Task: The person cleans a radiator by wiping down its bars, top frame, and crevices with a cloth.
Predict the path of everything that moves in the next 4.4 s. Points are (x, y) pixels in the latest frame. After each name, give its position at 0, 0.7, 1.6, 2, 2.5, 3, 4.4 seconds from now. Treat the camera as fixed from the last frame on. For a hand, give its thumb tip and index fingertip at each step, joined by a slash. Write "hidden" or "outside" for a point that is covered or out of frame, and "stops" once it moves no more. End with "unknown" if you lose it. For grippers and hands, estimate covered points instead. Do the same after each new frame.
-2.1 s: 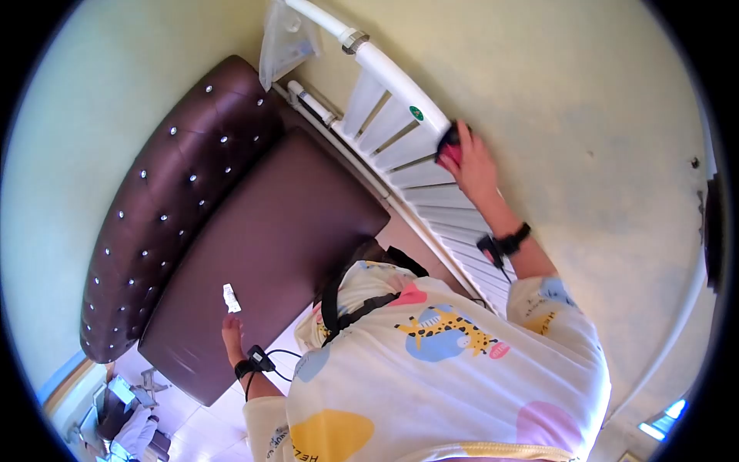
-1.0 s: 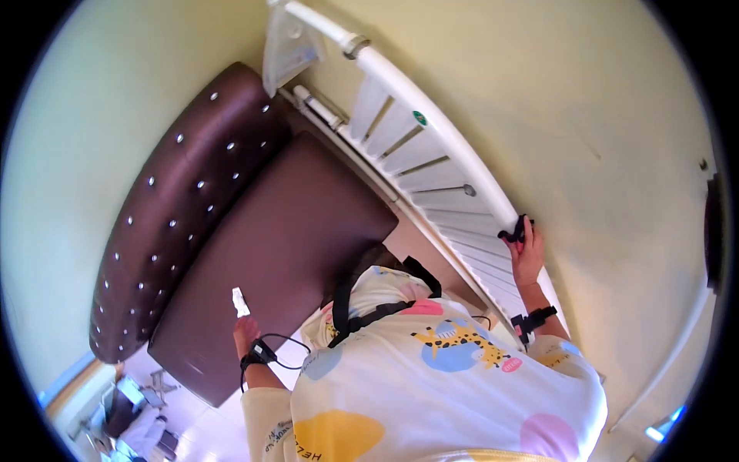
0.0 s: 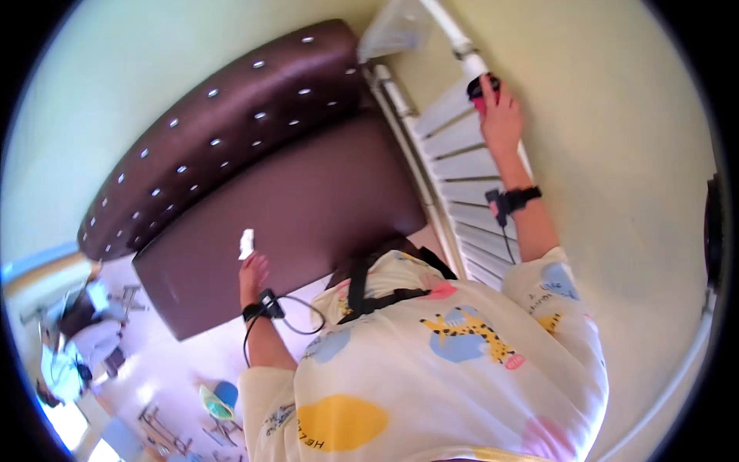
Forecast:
red cloth with black trim: (482, 91) (509, 250) (388, 98) (388, 81) (398, 113) (422, 119) (468, 304)
left hand: (255, 258)/(256, 252) (259, 250)/(258, 243) (307, 340)/(302, 336) (303, 320)/(299, 315) (302, 284)/(300, 279) (284, 308)/(280, 301) (556, 253)/(563, 246)
right hand: (483, 106)/(486, 77) (505, 267)/(509, 241) (391, 103)/(392, 86) (381, 87)/(396, 81) (401, 124)/(396, 114) (431, 129)/(425, 116) (481, 307)/(471, 296)

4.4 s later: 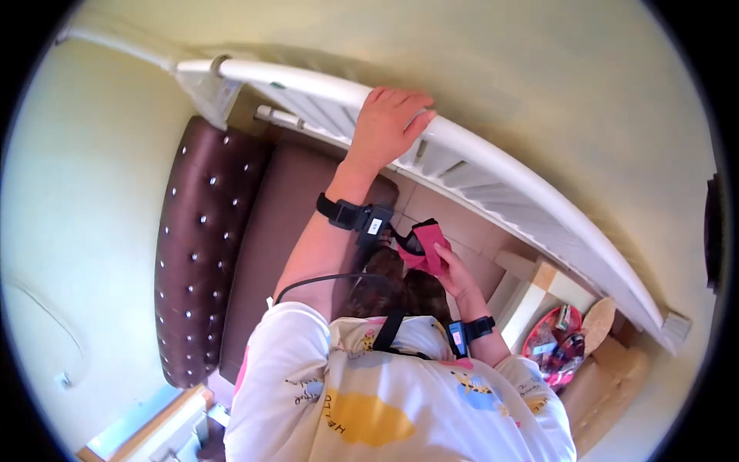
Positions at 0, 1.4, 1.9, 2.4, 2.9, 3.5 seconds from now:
red cloth with black trim: (423, 246) (442, 232) (444, 148) (622, 243) (486, 195) (410, 150)
left hand: (423, 112)/(424, 96) (407, 158)/(419, 153) (348, 88)/(349, 70) (344, 86)/(347, 69) (350, 91)/(349, 76) (337, 113)/(336, 106)
right hand: (438, 240)/(424, 235) (440, 240)/(457, 234) (412, 133)/(419, 129) (621, 242)/(626, 241) (471, 171)/(496, 186) (395, 151)/(414, 153)

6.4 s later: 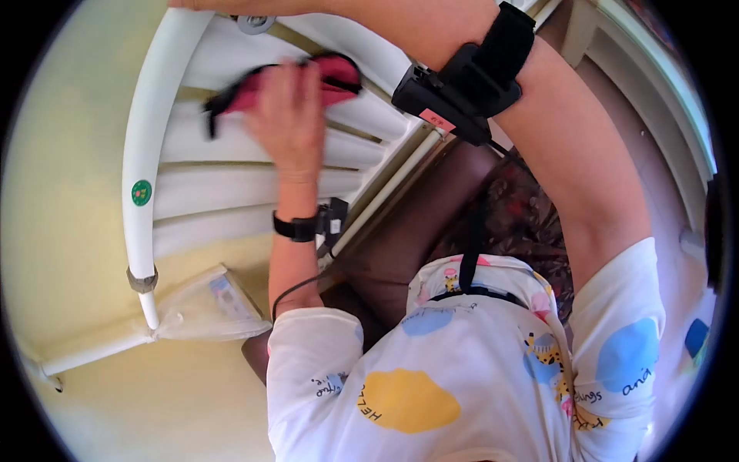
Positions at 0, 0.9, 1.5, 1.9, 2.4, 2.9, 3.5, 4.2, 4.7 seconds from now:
red cloth with black trim: (289, 85) (359, 92) (445, 98) outside (436, 99) outside (441, 44) (456, 86) outside
left hand: (306, 95)/(312, 69) (360, 113)/(371, 91) (438, 129)/(439, 85) outside outside outside outside outside outside/(160, 6)
right hand: outside outside (455, 94)/(424, 97) (279, 4)/outside (423, 102)/(439, 88) (356, 18)/outside (425, 50)/(446, 28) (457, 79)/(455, 81) (427, 13)/outside

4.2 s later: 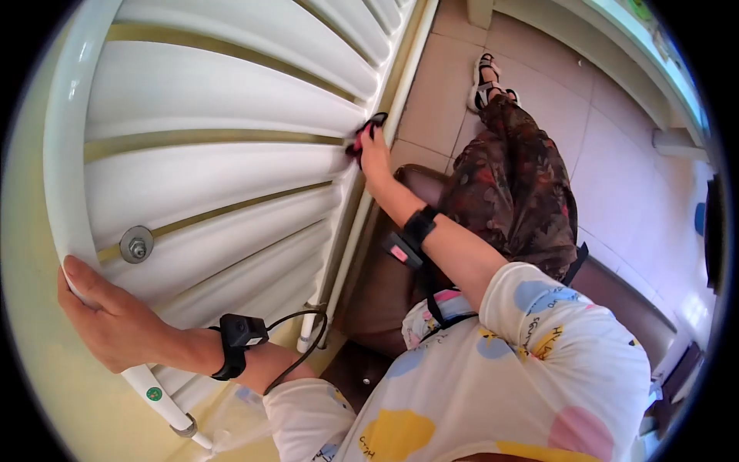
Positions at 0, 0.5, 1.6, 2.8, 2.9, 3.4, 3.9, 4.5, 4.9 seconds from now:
red cloth with black trim: (365, 136) (309, 47) (351, 22) outside hidden outside outside (394, 13) (394, 98)
left hand: (70, 261)/(67, 263) (66, 273)/(65, 275) (83, 37)/(53, 76) unknown
right hand: (362, 132)/(364, 129) (291, 98)/(301, 54) outside unknown

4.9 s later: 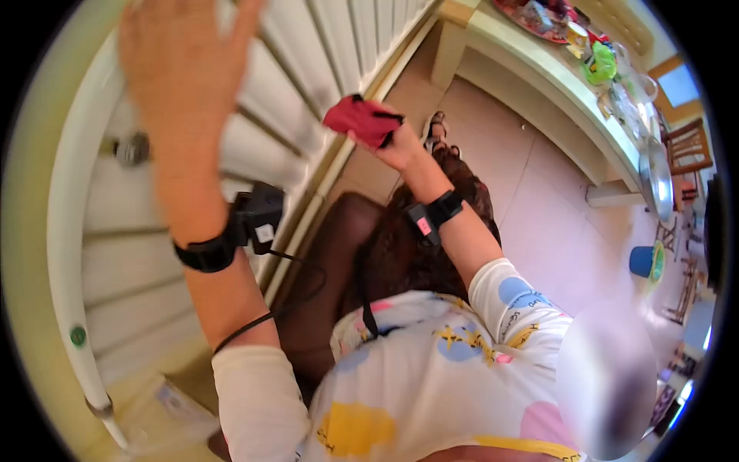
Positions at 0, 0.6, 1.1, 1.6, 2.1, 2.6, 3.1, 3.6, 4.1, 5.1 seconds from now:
red cloth with black trim: (363, 121) (319, 221) (309, 248) (292, 213) (271, 300) (282, 242) (142, 238) (196, 240) (185, 256) (124, 223)
left hand: outside (291, 228)/(295, 216) (311, 270)/(297, 235) (270, 290)/(272, 280) (261, 301)/(266, 289) (275, 242)/(274, 236) (145, 262)/(125, 251) (181, 258)/(171, 244) (190, 271)/(189, 262) (123, 246)/(112, 233)
right hand: (377, 102)/(360, 104) (346, 196)/(328, 194) (316, 245)/(315, 236) (277, 234)/(290, 204) (281, 310)/(266, 293) (364, 231)/(357, 226) (373, 221)/(364, 216) (365, 252)/(355, 241) (297, 331)/(282, 318) (308, 380)/(283, 377)

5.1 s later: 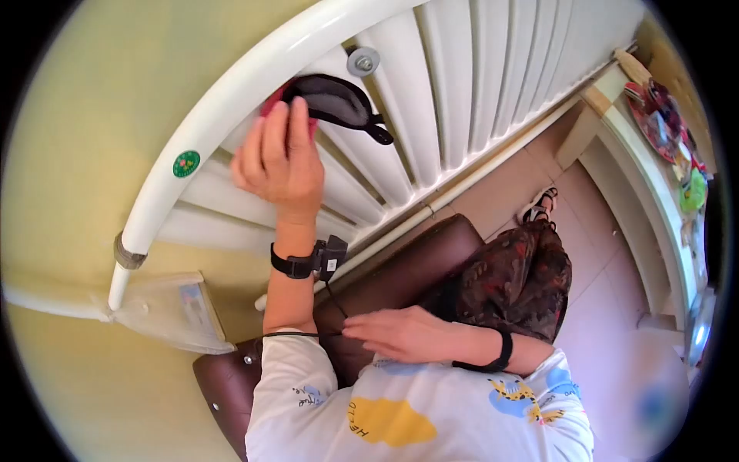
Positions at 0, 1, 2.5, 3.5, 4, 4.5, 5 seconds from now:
red cloth with black trim: (323, 104) (402, 120) (454, 122) (415, 128) (426, 174) (397, 92) (407, 193)
left hand: (305, 122)/(307, 104) (403, 128)/(419, 107) (468, 131)/(473, 123) (417, 142)/(431, 131) (436, 188)/(443, 179) (387, 112)/(403, 105) (417, 204)/(422, 194)
right hand: (373, 345)/(353, 330) (467, 291)/(462, 278) (499, 279)/(495, 271) (502, 292)/(499, 284) (508, 292)/(505, 284) (497, 293)/(494, 284) (509, 294)/(506, 286)

